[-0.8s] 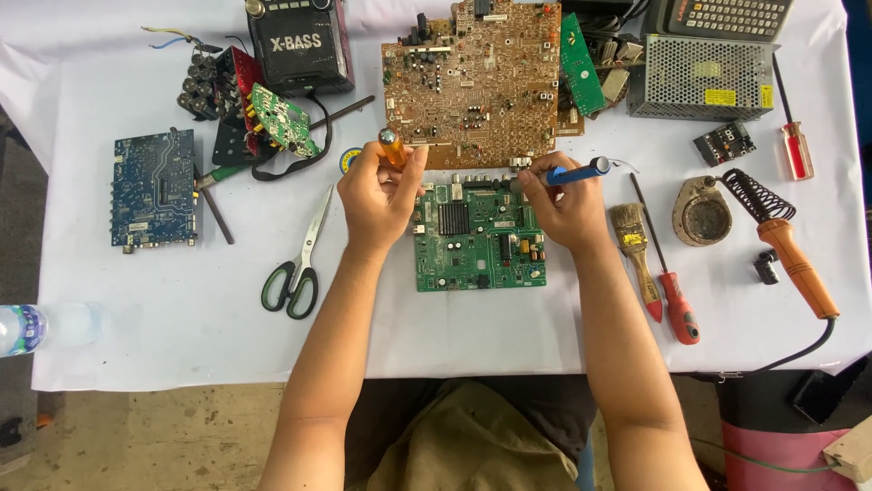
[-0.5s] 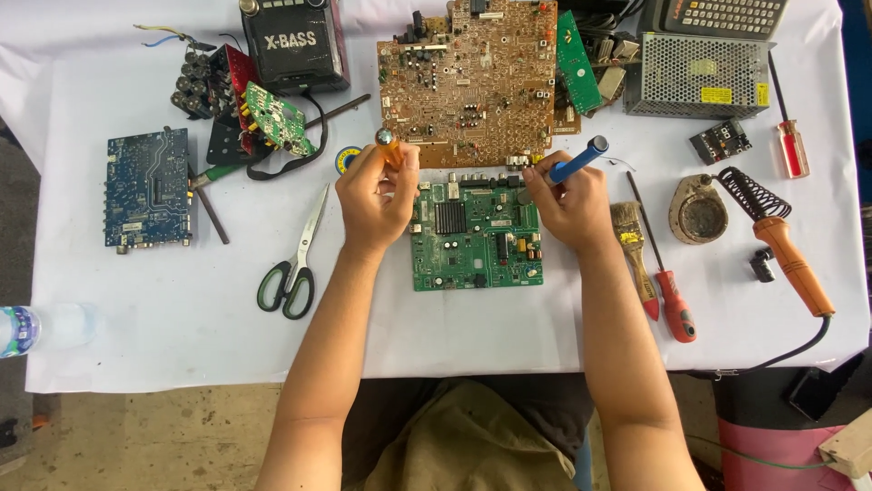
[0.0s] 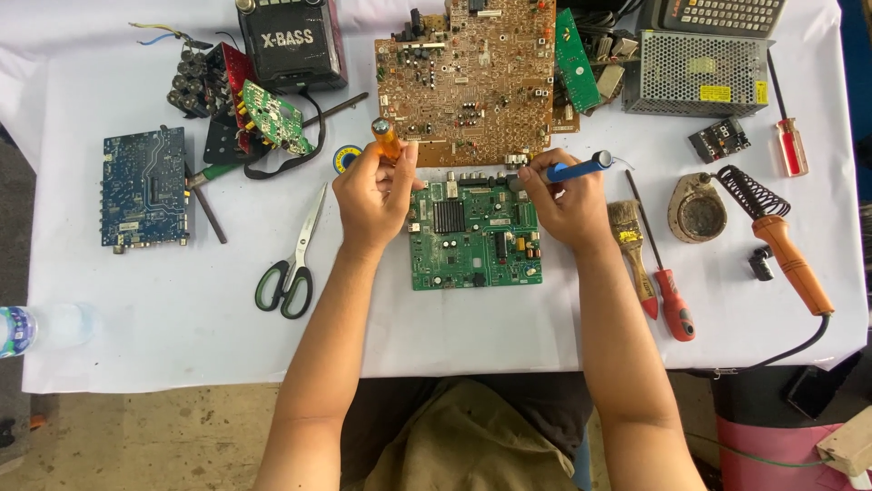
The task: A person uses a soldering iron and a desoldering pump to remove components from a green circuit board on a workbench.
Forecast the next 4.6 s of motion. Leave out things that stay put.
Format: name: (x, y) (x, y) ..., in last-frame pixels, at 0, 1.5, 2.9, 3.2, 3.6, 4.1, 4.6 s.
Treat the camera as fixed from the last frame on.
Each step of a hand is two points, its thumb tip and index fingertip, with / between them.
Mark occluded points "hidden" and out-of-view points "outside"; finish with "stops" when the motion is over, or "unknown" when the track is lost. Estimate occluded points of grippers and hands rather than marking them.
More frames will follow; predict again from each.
orange-handled soldering tool: (388, 142) (393, 149) (397, 152) (395, 151) (396, 151) (444, 207) (447, 199)
blue desoldering pump: (572, 169) (556, 174) (549, 177) (548, 177) (555, 180) (556, 183) (549, 188)
left hand: (411, 153)/(409, 151) (412, 158)/(414, 156) (427, 156)/(405, 156) (423, 153)/(413, 153) (424, 155)/(404, 159) (473, 203)/(470, 199) (473, 196)/(470, 195)
right hand: (522, 169)/(529, 182) (506, 176)/(512, 186) (498, 178)/(504, 190) stops

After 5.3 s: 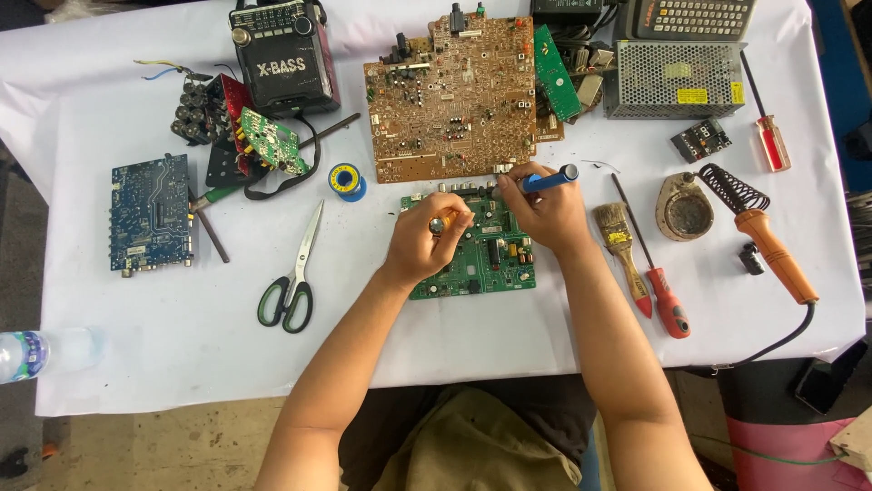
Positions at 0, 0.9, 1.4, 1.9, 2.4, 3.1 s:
orange-handled soldering tool: (446, 221) (466, 231) stops
blue desoldering pump: (545, 181) (562, 172) (560, 171) (559, 173) (558, 180) (558, 184)
left hand: (472, 212)/(470, 209) (493, 225)/(493, 219) (490, 225)/(493, 219) (493, 228)/(495, 223) stops
right hand: (503, 178)/(508, 186) (516, 175)/(522, 190) (515, 176)/(522, 190) (515, 177)/(519, 191) (514, 183)/(519, 198) (512, 187)/(520, 202)

